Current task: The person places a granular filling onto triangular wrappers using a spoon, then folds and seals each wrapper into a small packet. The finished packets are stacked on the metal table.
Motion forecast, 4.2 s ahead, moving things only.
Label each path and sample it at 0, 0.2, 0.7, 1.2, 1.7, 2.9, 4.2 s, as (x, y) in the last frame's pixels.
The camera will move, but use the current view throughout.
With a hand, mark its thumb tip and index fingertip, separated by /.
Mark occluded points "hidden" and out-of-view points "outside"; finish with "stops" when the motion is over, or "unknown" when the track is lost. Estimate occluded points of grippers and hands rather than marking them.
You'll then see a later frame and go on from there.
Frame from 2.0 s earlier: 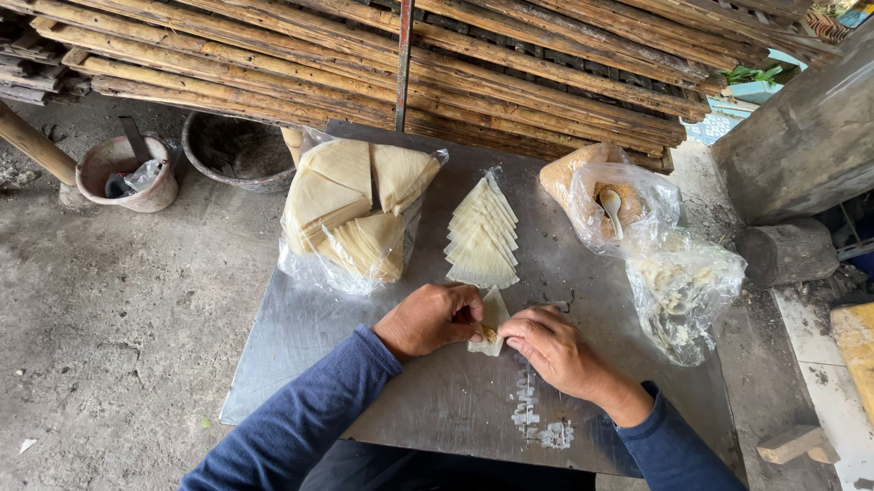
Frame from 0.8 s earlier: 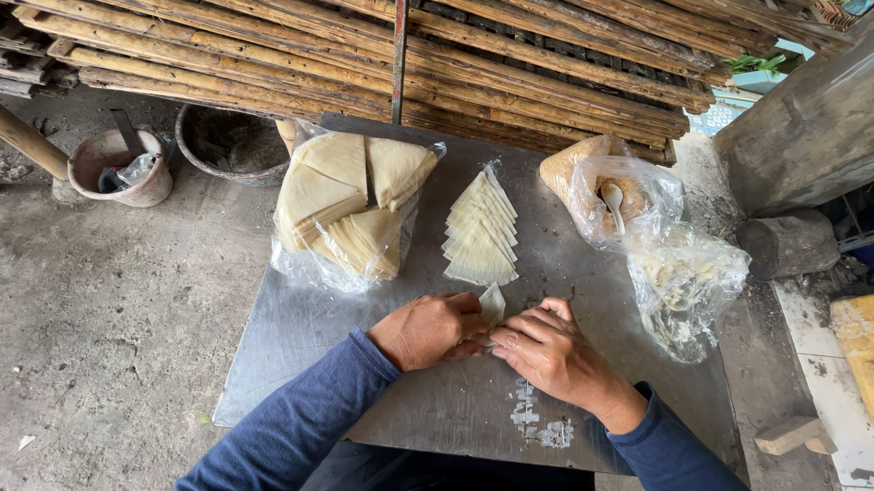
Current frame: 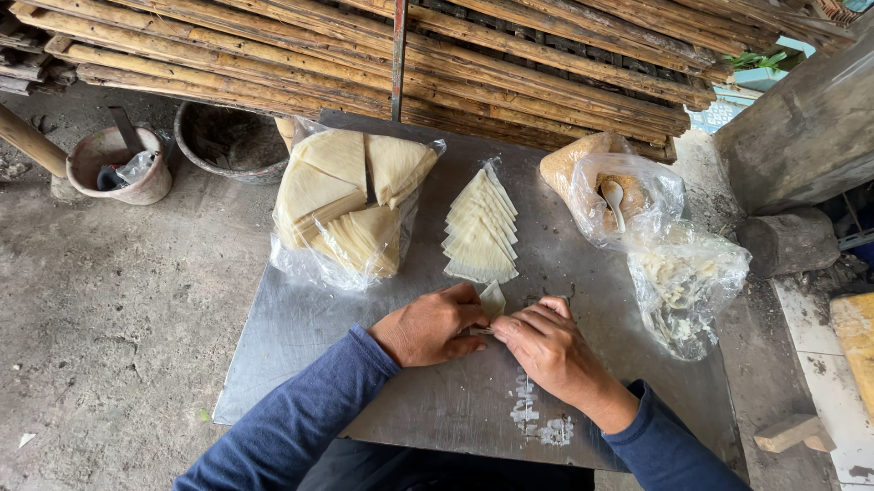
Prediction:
triangular pastry wrapper: (492, 308) (490, 306) (491, 314) (489, 300) (492, 302) (490, 300) (483, 333)
left hand: (479, 347)/(485, 326) (478, 329)/(484, 320) (482, 310)/(478, 299) (483, 319)/(482, 310) (487, 309)/(481, 295) (484, 302)/(476, 291) (461, 283)/(464, 268)
right hand: (497, 336)/(496, 324) (501, 324)/(497, 317) (501, 316)/(502, 310) (493, 321)/(494, 314) (494, 318)/(497, 307) (501, 312)/(502, 301) (478, 379)/(491, 325)

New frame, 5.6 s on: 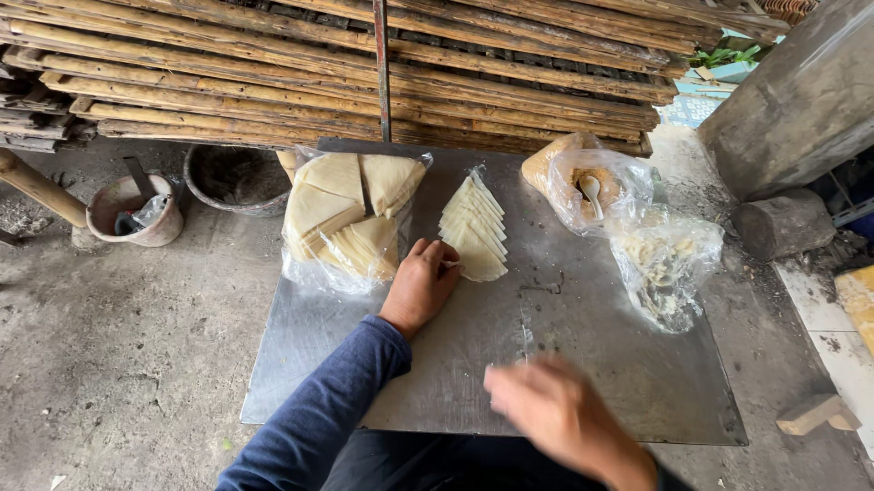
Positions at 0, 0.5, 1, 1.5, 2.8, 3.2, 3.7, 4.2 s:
white plastic spoon: (593, 192) (593, 192) (593, 192) (607, 191) (502, 294) (491, 300) (489, 305) (624, 200)
triangular pastry wrapper: (477, 259) (477, 262) (486, 301) stops
left hand: (457, 267)/(452, 257) (455, 271)/(452, 260) (460, 299)/(452, 286) (462, 304)/(454, 283) (455, 307)/(451, 289) (453, 305)/(450, 289) (452, 304)/(453, 288) (459, 300)/(457, 286)
right hand: (502, 404)/(495, 378) (496, 290)/(495, 285) (576, 241)/(581, 232) (621, 208)/(626, 198) (538, 301)/(532, 296) (531, 319)/(520, 307) (527, 325)/(515, 315) (657, 228)/(654, 228)

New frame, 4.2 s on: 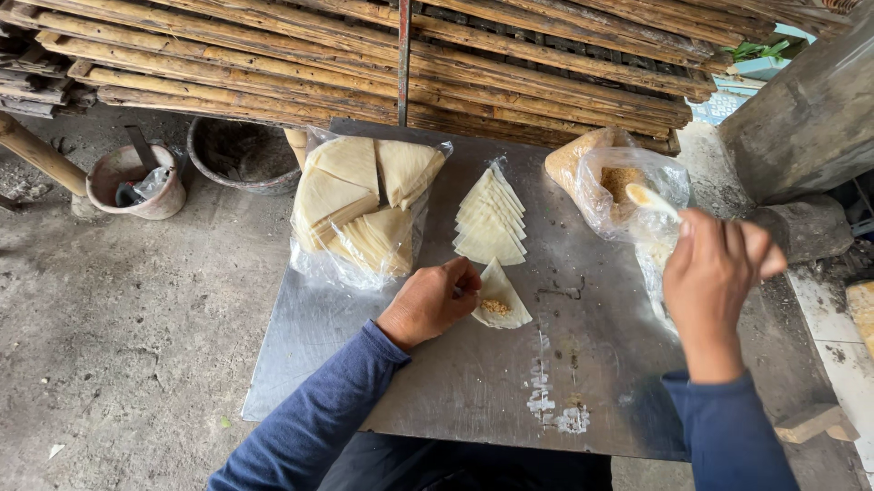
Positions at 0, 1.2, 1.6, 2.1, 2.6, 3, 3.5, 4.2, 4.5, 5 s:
white plastic spoon: (653, 202) (625, 208) stops
triangular pastry wrapper: (498, 300) (493, 300) (494, 299) (495, 292) (495, 287) stops
left hand: (474, 299)/(472, 284) (483, 308)/(482, 297) (483, 310)/(483, 299) (483, 331)/(488, 309) (490, 323)/(490, 306) (485, 302)/(487, 294) (489, 293)/(481, 283) stops
right hand: (685, 232)/(681, 232) (518, 318)/(505, 311) (505, 318)/(506, 304) (504, 332)/(499, 313) (504, 317)/(501, 305) (503, 302)/(502, 295) (503, 312)/(501, 300) (494, 305)/(498, 298) (495, 299)/(498, 288) (497, 297)/(498, 283)

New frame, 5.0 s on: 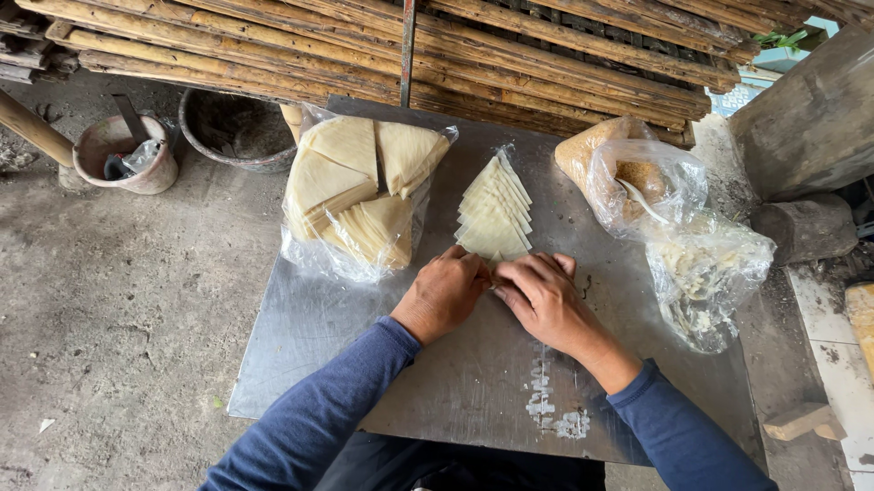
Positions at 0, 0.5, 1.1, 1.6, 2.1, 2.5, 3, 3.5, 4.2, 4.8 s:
triangular pastry wrapper: (492, 280) (492, 275) (493, 271) (496, 268) (496, 278) (488, 297) (505, 275) (499, 417) hidden hidden
left hand: (489, 281)/(483, 276) (484, 272)/(480, 267) (479, 270)/(479, 259) (486, 270)/(481, 261) (479, 274)/(492, 253) (477, 260)/(488, 241) (467, 249)/(464, 230) (464, 243)/(455, 229) (469, 236)/(466, 233) (480, 240)/(474, 225)
right hand: (499, 291)/(501, 277) (503, 282)/(502, 268) (505, 281)/(505, 270) (505, 275)/(506, 263) (500, 307)/(503, 272) (482, 345)/(494, 294) (503, 289)/(510, 262) (523, 421)/(518, 411) (467, 477)/(457, 460) (482, 256)/(493, 241)

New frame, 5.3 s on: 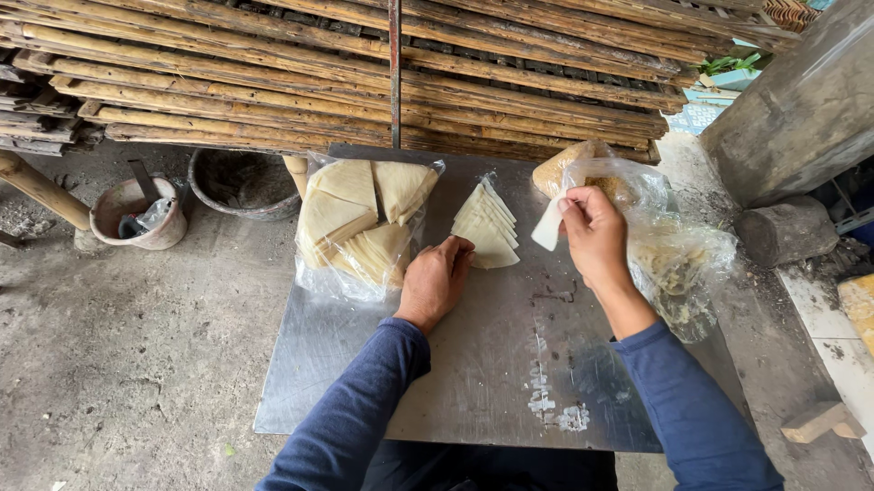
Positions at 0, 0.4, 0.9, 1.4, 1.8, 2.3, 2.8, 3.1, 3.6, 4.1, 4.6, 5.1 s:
white plastic spoon: (610, 210) (610, 210) (610, 210) (610, 203) (628, 198) (578, 254) (502, 312) (500, 318) (503, 313) (627, 196) (630, 200) (539, 292)
triangular pastry wrapper: (549, 225) (495, 295) (496, 312) stops
left hand: (471, 254)/(467, 248) (479, 276)/(477, 280) (480, 302)/(472, 289) (473, 310)/(467, 295) (473, 311)/(466, 299) (471, 317)/(466, 302) (464, 320)/(460, 306) stops
right hand: (561, 202)/(561, 199) (492, 332)/(482, 317) (608, 230)/(607, 215) (627, 211)/(627, 204) (657, 211)/(647, 206) (618, 264)/(610, 260) (540, 327)/(533, 313) (533, 337)/(522, 321) (533, 337)/(531, 323) (655, 211)/(651, 214) (663, 206)/(658, 204) (581, 289)/(571, 288)

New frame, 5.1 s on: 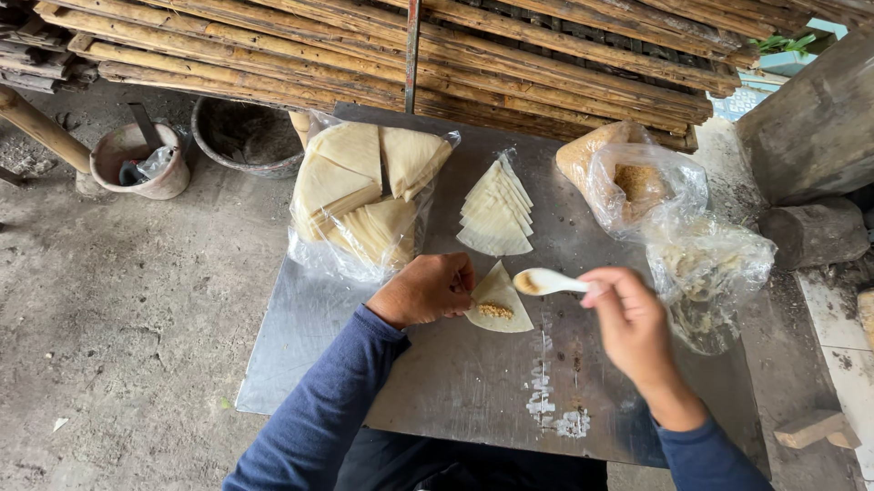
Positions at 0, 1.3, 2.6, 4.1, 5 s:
white plastic spoon: (550, 282) (673, 188) (642, 185) stops
left hand: (468, 303)/(465, 292) (463, 282)/(461, 280) (476, 312)/(482, 296) (483, 317)/(490, 305) (483, 317)/(489, 301)
right hand: (596, 283)/(585, 281) (715, 211)/(703, 207) (526, 324)/(526, 319) (535, 312)/(532, 306) (505, 323)/(500, 310)

